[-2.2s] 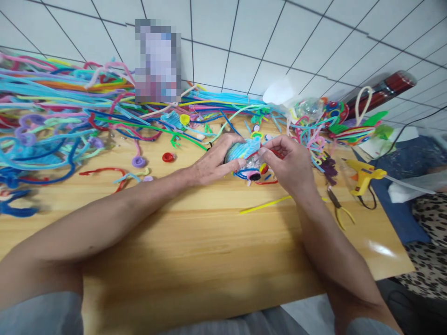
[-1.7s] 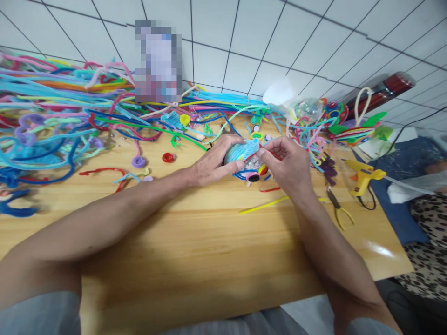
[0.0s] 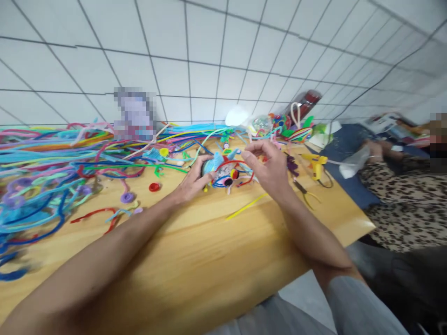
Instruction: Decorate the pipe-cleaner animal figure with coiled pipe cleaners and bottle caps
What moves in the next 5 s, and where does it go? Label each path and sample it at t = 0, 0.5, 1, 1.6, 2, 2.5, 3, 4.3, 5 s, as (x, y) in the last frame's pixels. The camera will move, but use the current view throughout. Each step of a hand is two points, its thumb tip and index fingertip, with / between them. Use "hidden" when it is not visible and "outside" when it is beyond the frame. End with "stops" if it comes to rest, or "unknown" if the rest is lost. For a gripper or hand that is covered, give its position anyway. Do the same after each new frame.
yellow hot glue gun: (318, 164) (318, 164) (297, 167) (257, 172) stops
right hand: (244, 153)/(245, 155) (314, 175)/(328, 177) unknown

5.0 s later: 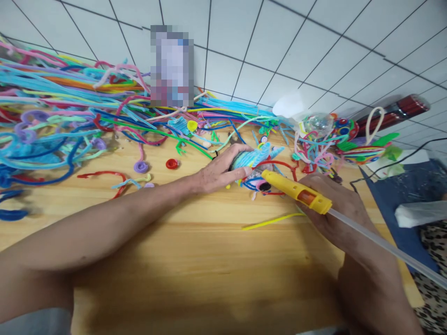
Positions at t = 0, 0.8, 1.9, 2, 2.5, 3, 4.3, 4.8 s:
yellow hot glue gun: (298, 193) (297, 192) (299, 191) (298, 191) (298, 192) (297, 192) (413, 216) (378, 218)
right hand: (298, 194)/(293, 195) (298, 194)/(297, 198) (299, 194)/(298, 197) (298, 194)/(298, 198) (297, 193)/(298, 198) (298, 195)/(298, 199) (386, 214)/(381, 217) (365, 231)/(374, 241)

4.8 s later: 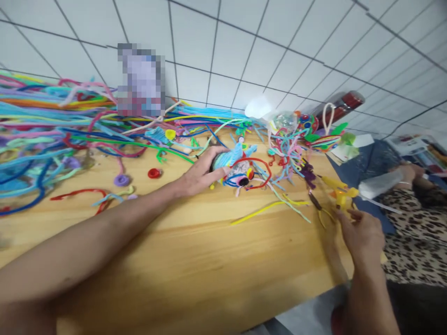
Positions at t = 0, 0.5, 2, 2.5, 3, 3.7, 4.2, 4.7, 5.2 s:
left hand: (229, 170)/(228, 152) (229, 170)/(229, 152) (229, 172)/(230, 153) (229, 171)/(231, 153) (226, 180)/(232, 152) (229, 174)/(231, 152) (227, 180)/(231, 152) (228, 181)/(234, 152) (227, 175)/(232, 153)
right hand: (333, 206)/(341, 214) (258, 167)/(252, 159) (249, 163)/(238, 163) (247, 166)/(237, 163) stops

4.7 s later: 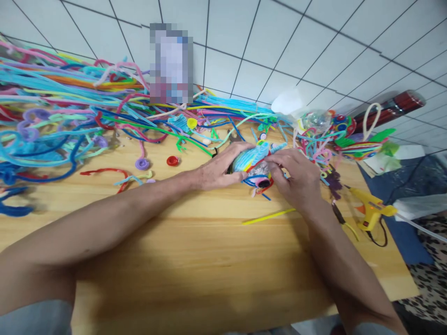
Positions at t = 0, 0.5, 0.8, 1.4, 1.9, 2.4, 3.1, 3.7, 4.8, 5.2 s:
left hand: (249, 179)/(258, 148) (249, 173)/(256, 150) (248, 171)/(254, 150) (248, 170)/(255, 149) (244, 154)/(253, 152) (254, 164)/(258, 151) (253, 176)/(262, 152) (251, 172)/(259, 157) (252, 176)/(262, 157) (252, 175)/(260, 162)
right hand: (272, 164)/(263, 163) (270, 165)/(260, 162) (269, 167)/(258, 162) (265, 167)/(258, 162) (267, 170)/(257, 165) (263, 178)/(251, 174) (265, 176)/(251, 169) (271, 167)/(261, 165) (273, 169)/(259, 171) (273, 169)/(259, 170)

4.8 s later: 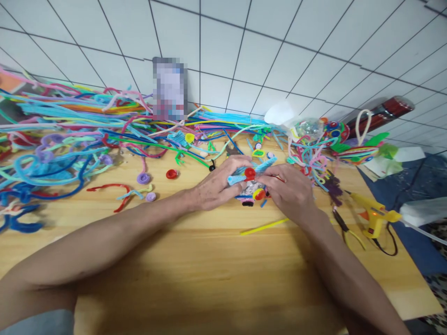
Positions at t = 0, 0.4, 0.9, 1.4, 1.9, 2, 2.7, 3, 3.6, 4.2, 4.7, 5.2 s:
left hand: (245, 186)/(254, 168) (246, 186)/(253, 172) (246, 186)/(254, 172) (247, 186)/(256, 173) (247, 188)/(257, 176) (247, 189)/(257, 175) (250, 188)/(255, 169) (245, 187)/(254, 172) (240, 185)/(253, 173) (240, 184)/(253, 172) (247, 176)/(252, 170) (247, 180)/(251, 175)

